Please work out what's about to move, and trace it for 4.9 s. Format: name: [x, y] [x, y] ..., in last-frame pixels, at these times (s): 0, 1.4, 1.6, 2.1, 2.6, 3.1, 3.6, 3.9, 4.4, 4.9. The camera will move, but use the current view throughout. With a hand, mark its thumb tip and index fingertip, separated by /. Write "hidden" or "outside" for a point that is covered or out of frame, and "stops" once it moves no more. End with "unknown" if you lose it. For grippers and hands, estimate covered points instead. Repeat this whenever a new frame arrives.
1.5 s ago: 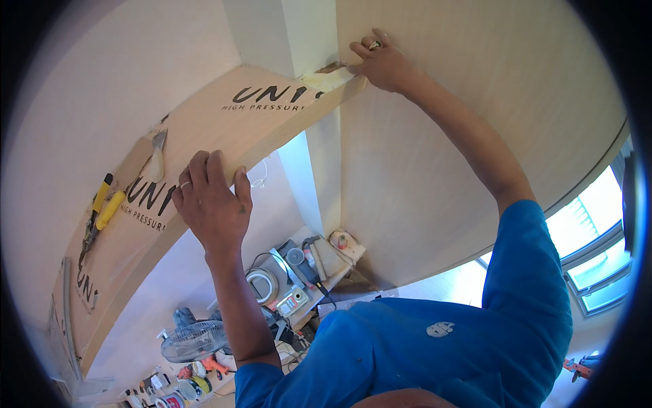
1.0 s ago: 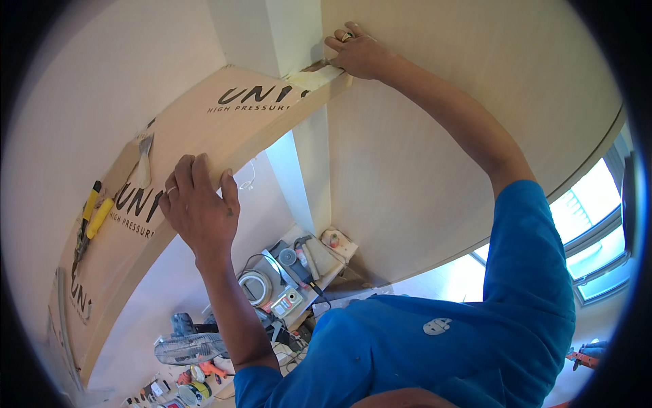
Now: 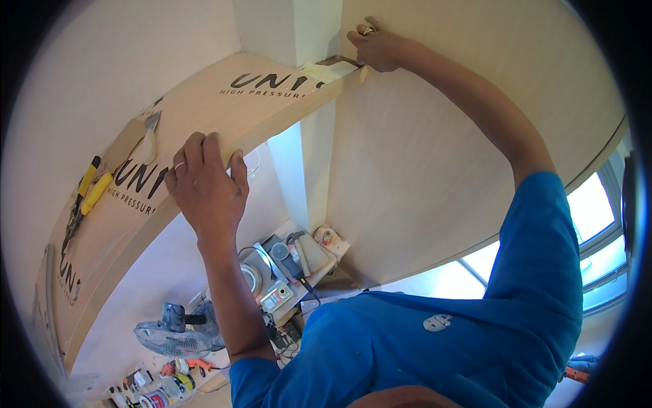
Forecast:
right hand: [372, 55]/[368, 64] [377, 96]/[346, 68] [376, 95]/[363, 62] [371, 103]/[353, 73] [374, 106]/[354, 78] [361, 100]/[334, 82] [327, 69]/[301, 69] [328, 68]/[299, 75] [337, 64]/[308, 71] [334, 68]/[307, 71]

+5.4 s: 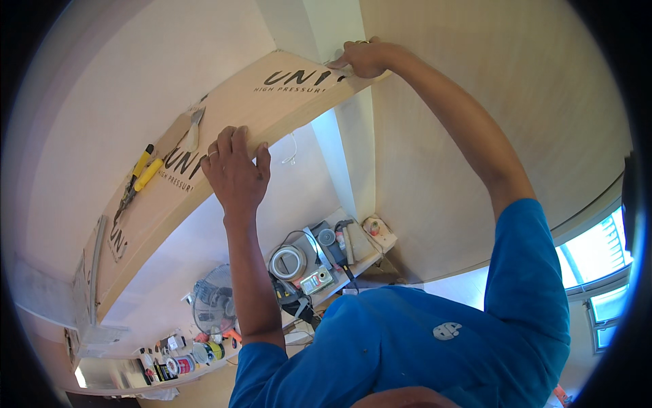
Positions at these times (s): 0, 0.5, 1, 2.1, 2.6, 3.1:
right hand: [367, 66]/[331, 67] [393, 74]/[352, 74] [407, 84]/[379, 53] [389, 94]/[373, 62] [377, 141]/[369, 94] [385, 263]/[384, 243]

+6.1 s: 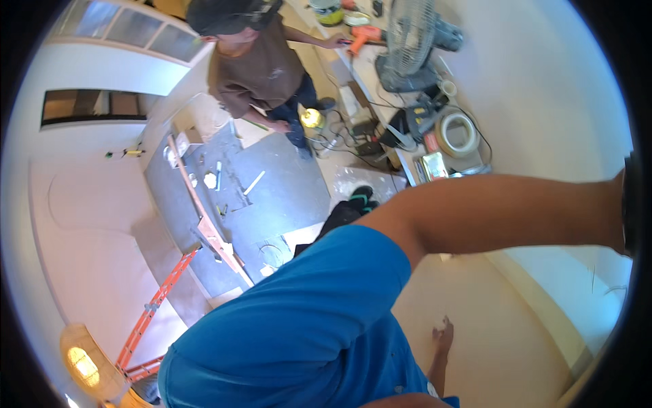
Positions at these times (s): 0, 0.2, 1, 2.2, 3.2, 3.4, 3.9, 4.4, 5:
right hand: [436, 332]/[447, 317] [436, 324]/[446, 309] [425, 325]/[435, 311] [437, 321]/[448, 308] [437, 322]/[445, 311] [442, 320]/[452, 308] [442, 321]/[452, 309] [442, 320]/[451, 308] [439, 323]/[446, 311]

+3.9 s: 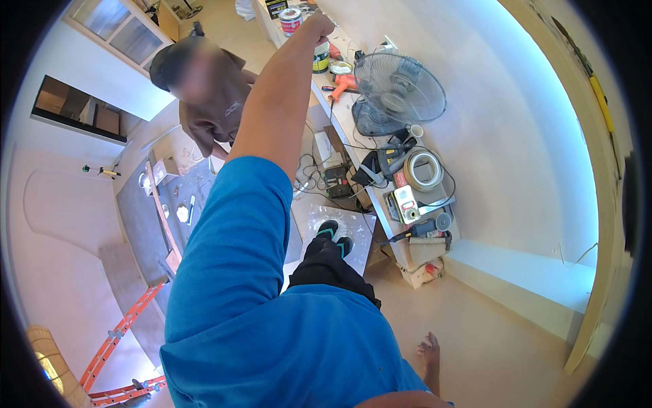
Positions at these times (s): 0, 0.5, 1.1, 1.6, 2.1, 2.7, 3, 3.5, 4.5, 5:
left hand: [324, 29]/[317, 16] [337, 59]/[341, 59] [364, 316]/[362, 313] [324, 221]/[321, 218] [268, 157]/[267, 151] [231, 261]/[232, 261] [247, 288]/[249, 289] [233, 283]/[234, 284] [230, 238]/[233, 238] [232, 250]/[235, 252]
right hand: [422, 344]/[430, 332] [422, 344]/[430, 332] [420, 345]/[425, 335] [438, 262]/[444, 248] unknown

